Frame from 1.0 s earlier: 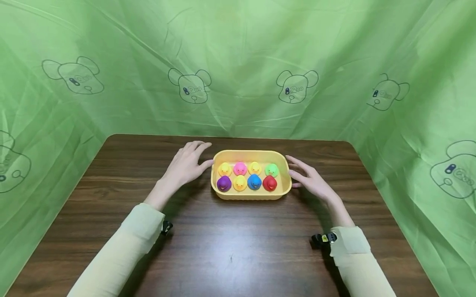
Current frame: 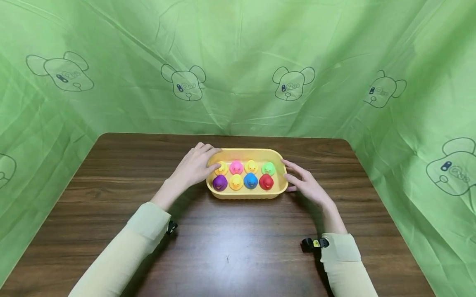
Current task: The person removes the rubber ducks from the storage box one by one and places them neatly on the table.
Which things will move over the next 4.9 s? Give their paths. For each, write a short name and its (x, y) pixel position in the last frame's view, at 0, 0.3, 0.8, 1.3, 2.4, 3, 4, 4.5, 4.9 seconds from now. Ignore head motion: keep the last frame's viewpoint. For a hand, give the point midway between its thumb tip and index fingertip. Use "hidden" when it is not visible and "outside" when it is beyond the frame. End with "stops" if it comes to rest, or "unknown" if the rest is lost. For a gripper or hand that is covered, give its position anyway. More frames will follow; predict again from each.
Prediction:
yellow rubber duck: (222, 168) (222, 168) (222, 168) (223, 168) (224, 168) (223, 166) (207, 155) (197, 156) (193, 159)
left hand: (219, 158) (221, 160) (223, 165) (223, 167) (223, 169) (224, 164) (208, 154) (197, 154) (193, 157)

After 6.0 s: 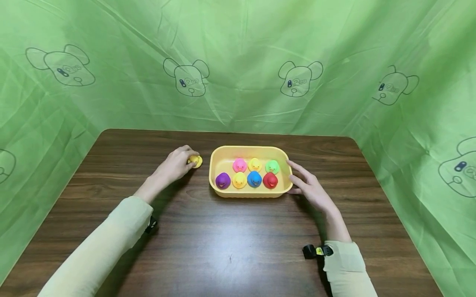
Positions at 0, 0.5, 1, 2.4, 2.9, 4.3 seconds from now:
left hand: (194, 159) (195, 159) (195, 158) (221, 153) (235, 157) (242, 163)

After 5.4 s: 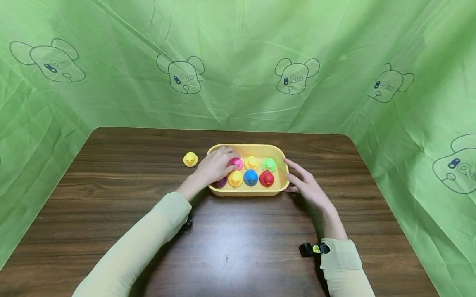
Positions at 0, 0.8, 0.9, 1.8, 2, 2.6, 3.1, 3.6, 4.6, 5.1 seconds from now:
pink rubber duck: (237, 164) (236, 163) (236, 163) (237, 159) (237, 158) (233, 156) (221, 152) (205, 151) (175, 150) (173, 155)

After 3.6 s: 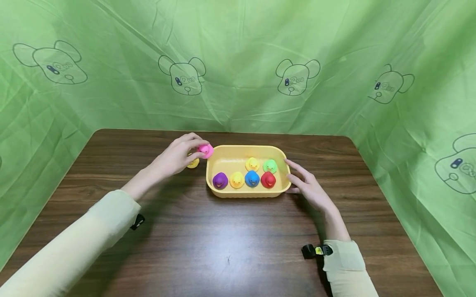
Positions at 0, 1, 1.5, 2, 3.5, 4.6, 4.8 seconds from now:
pink rubber duck: (206, 151) (177, 151) (174, 156) (175, 160) stops
left hand: (205, 150) (173, 150) (171, 154) (172, 158) (170, 152) (215, 147) (221, 147)

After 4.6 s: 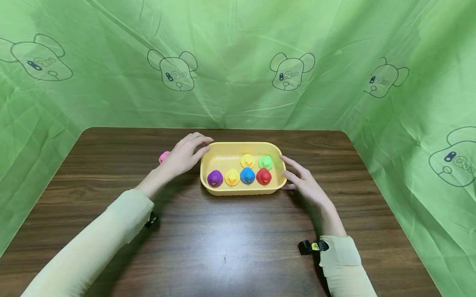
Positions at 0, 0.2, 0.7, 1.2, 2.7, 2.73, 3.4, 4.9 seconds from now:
left hand: (209, 144) (215, 145) (230, 148) (244, 151) (252, 159) (252, 160) (251, 159) (248, 153)

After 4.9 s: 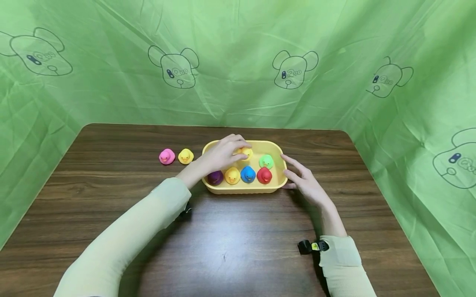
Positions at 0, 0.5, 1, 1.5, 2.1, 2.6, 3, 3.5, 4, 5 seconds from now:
yellow rubber duck: (246, 153) (238, 153) (228, 152) (216, 150) (198, 148) (185, 145) (174, 146) (159, 147) (149, 150) (147, 156)
left hand: (249, 152) (240, 152) (230, 152) (217, 150) (198, 147) (182, 146) (171, 145) (156, 147) (146, 149) (143, 155)

